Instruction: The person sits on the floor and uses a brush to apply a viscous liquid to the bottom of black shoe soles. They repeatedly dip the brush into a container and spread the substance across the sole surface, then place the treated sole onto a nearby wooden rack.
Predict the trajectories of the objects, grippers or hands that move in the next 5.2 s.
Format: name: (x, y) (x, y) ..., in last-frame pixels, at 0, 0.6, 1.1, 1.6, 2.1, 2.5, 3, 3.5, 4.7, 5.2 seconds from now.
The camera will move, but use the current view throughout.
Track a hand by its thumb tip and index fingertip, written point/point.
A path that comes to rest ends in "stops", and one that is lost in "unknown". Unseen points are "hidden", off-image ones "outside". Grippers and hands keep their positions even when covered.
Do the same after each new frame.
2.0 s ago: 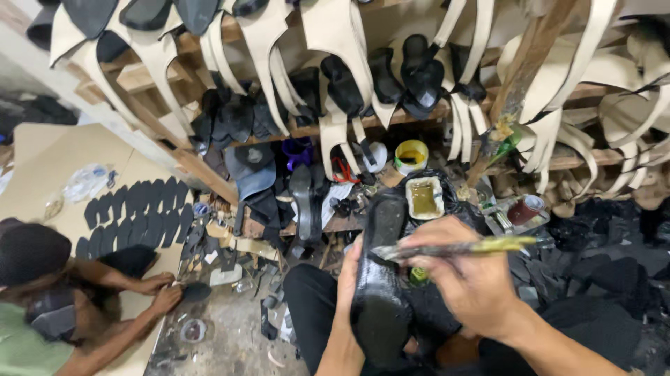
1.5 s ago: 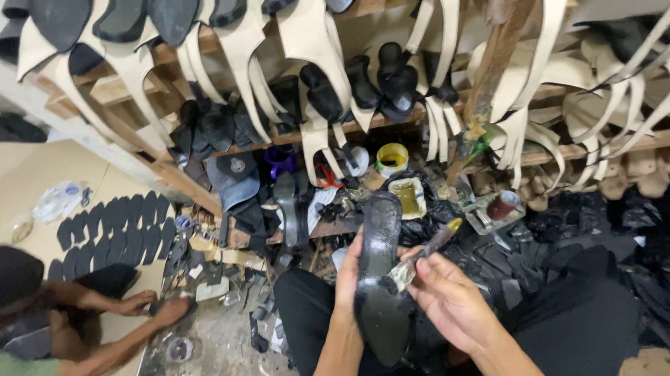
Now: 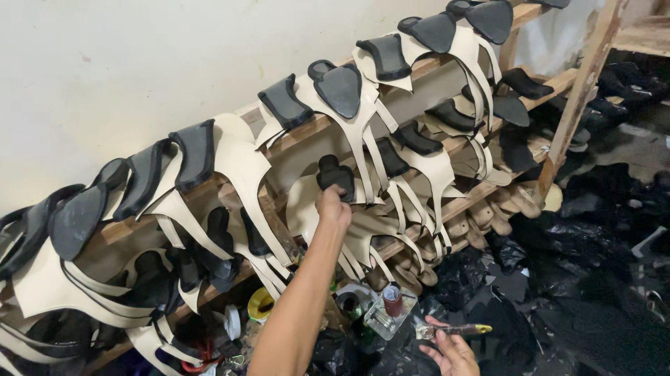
glue brush with yellow-tipped handle: (454, 330) (450, 329) (429, 335) outside outside outside outside outside (266, 353) (282, 336)
left hand: (343, 178)/(334, 172) (357, 279)/(348, 247) outside/(321, 356) outside outside outside outside outside outside outside
right hand: (438, 320)/(427, 305) (432, 316)/(422, 308) (407, 329)/(402, 325) outside outside outside outside outside (249, 373)/(254, 361) (274, 363)/(289, 354)

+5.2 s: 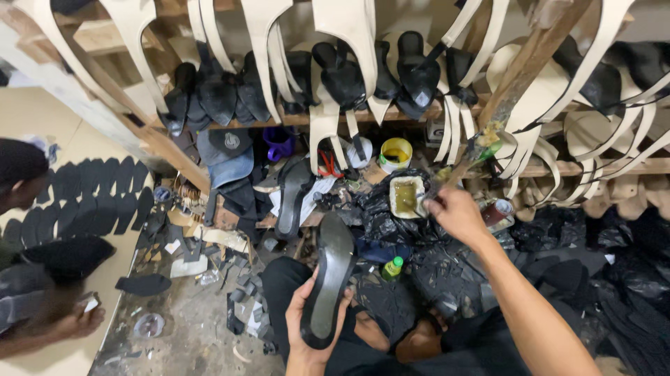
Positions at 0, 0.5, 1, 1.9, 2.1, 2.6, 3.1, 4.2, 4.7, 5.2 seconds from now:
glue brush with yellow-tipped handle: (441, 186) (447, 247) (439, 259) (442, 263) (438, 278) (444, 270) (437, 293) (435, 296) (427, 295) (485, 211)
black shoe sole: (328, 280) (375, 230) (384, 219) (391, 216) (388, 213) (392, 215) (392, 216) (407, 232) (407, 239) (389, 245)
left hand: (309, 283)/(326, 264) (356, 233)/(374, 205) (360, 225)/(384, 193) (366, 224)/(391, 190) (363, 224)/(385, 193) (366, 227)/(389, 195) (367, 225)/(391, 193) (383, 231)/(415, 213) (388, 231)/(410, 223) (337, 215)/(394, 219)
right hand: (424, 202)/(435, 203) (415, 252)/(413, 237) (415, 256)/(416, 238) (411, 264)/(409, 248) (406, 278)/(403, 262) (411, 270)/(409, 252) (402, 292)/(399, 274) (407, 292)/(402, 275) (423, 306)/(405, 290) (476, 220)/(461, 216)

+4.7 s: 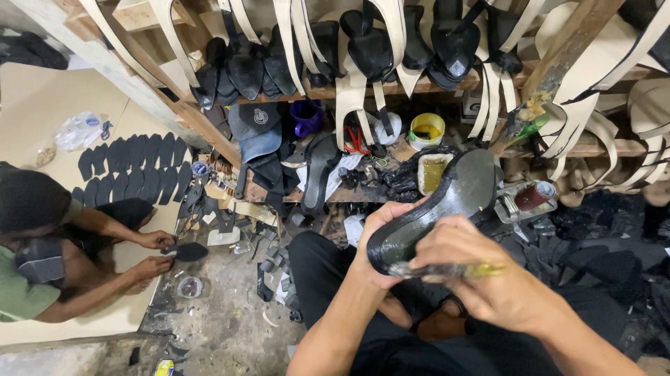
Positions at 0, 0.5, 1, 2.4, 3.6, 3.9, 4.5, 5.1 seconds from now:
glue brush with yellow-tipped handle: (448, 269) (519, 185) (497, 224) (438, 243) (449, 174) (451, 167) (503, 210) (484, 223)
black shoe sole: (431, 213) (411, 219) (379, 240) (413, 255) (355, 282) (359, 277) (410, 257) (420, 256)
left hand: (411, 204)/(434, 197) (358, 187)/(417, 192) (345, 194)/(381, 181) (390, 224)/(415, 208) (336, 248)/(371, 246) (338, 244)/(367, 239) (386, 232)/(396, 206) (398, 231)/(411, 200)
right hand: (443, 280)/(424, 262) (508, 195)/(492, 191) (473, 236)/(462, 222) (424, 223)/(427, 204) (429, 176)/(441, 176) (441, 173)/(451, 172) (462, 207)/(468, 191) (451, 208)/(461, 194)

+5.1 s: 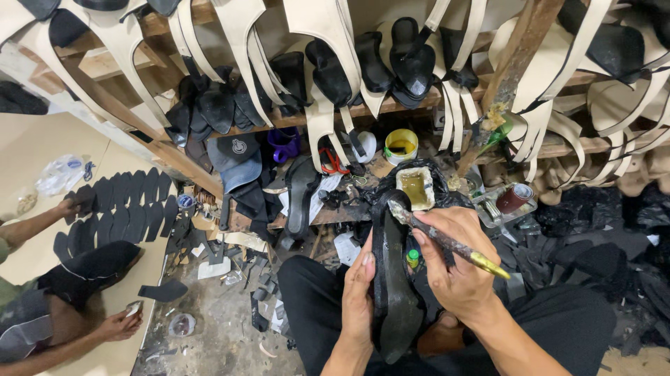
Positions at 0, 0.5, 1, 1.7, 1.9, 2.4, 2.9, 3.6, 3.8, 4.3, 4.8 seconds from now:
glue brush with yellow-tipped handle: (448, 241) (422, 258) (429, 265) (423, 279) (422, 255) (442, 203) (420, 225) (467, 148) (429, 172) (422, 178) (444, 205)
black shoe sole: (395, 277) (385, 265) (379, 262) (382, 264) (381, 265) (383, 272) (381, 270) (371, 262) (365, 274) (362, 272) (382, 248)
left hand: (370, 255)/(383, 221) (356, 245)/(373, 218) (351, 243)/(365, 214) (354, 237)/(374, 210) (354, 241)/(371, 213) (357, 248)/(377, 216) (355, 244)/(374, 217) (342, 232)/(374, 225) (338, 251)/(367, 239) (334, 253)/(365, 246) (358, 236)/(378, 209)
right hand: (417, 229)/(423, 214) (396, 251)/(398, 236) (404, 256)/(397, 242) (409, 272)/(392, 252) (401, 269)/(392, 258) (410, 210)/(412, 195) (407, 218)/(407, 207) (438, 163)/(434, 157) (411, 181)/(423, 181) (414, 192)/(424, 187) (418, 220)/(412, 209)

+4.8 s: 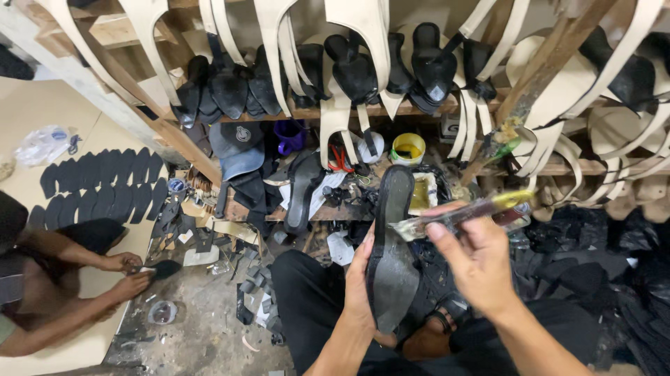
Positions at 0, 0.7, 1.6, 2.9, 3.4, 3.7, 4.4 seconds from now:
glue brush with yellow-tipped handle: (463, 213) (464, 210) (447, 253) (420, 292) (404, 337) (414, 333) (499, 189)
black shoe sole: (392, 251) (403, 252) (399, 248) (385, 237) (379, 233) (370, 228) (412, 253)
left hand: (369, 237)/(390, 211) (382, 243)/(400, 211) (373, 226)/(393, 215) (362, 209)/(386, 217) (353, 199)/(382, 206) (345, 195)/(373, 194) (388, 235)/(418, 232)
right hand: (435, 226)/(429, 214) (440, 223)/(434, 213) (417, 262)/(412, 249) (396, 290)/(389, 275) (398, 318)/(381, 294) (405, 314)/(392, 293) (510, 189)/(471, 178)

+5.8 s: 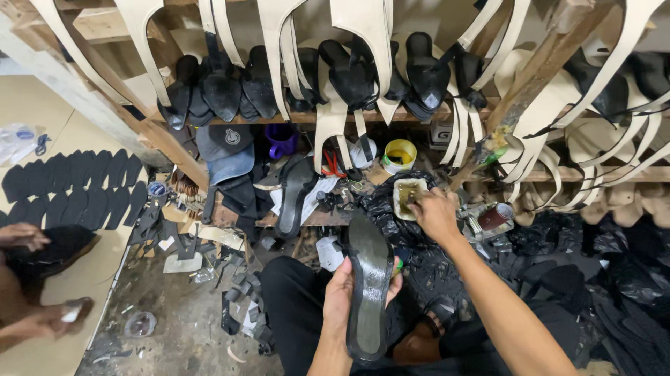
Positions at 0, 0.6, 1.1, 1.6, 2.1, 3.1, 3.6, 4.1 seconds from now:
glue brush with yellow-tipped handle: (424, 200) (475, 179) (471, 189) (470, 226) (467, 237) (420, 303) (424, 324) (449, 263)
black shoe sole: (368, 288) (382, 279) (403, 286) (400, 282) (394, 281) (383, 265) (389, 258) (391, 256)
left hand: (348, 259)/(375, 251) (365, 256)/(382, 233) (390, 267)/(403, 232) (389, 265)/(404, 230) (385, 259)/(399, 225) (375, 239)/(385, 208) (372, 233)/(385, 202) (376, 230)/(390, 201)
right hand: (406, 202)/(413, 201) (456, 196)/(450, 190) (447, 200)/(442, 189) (438, 236)/(432, 224) (436, 244)/(430, 232) (409, 297)/(403, 273) (410, 318)/(400, 286) (424, 278)/(416, 265)

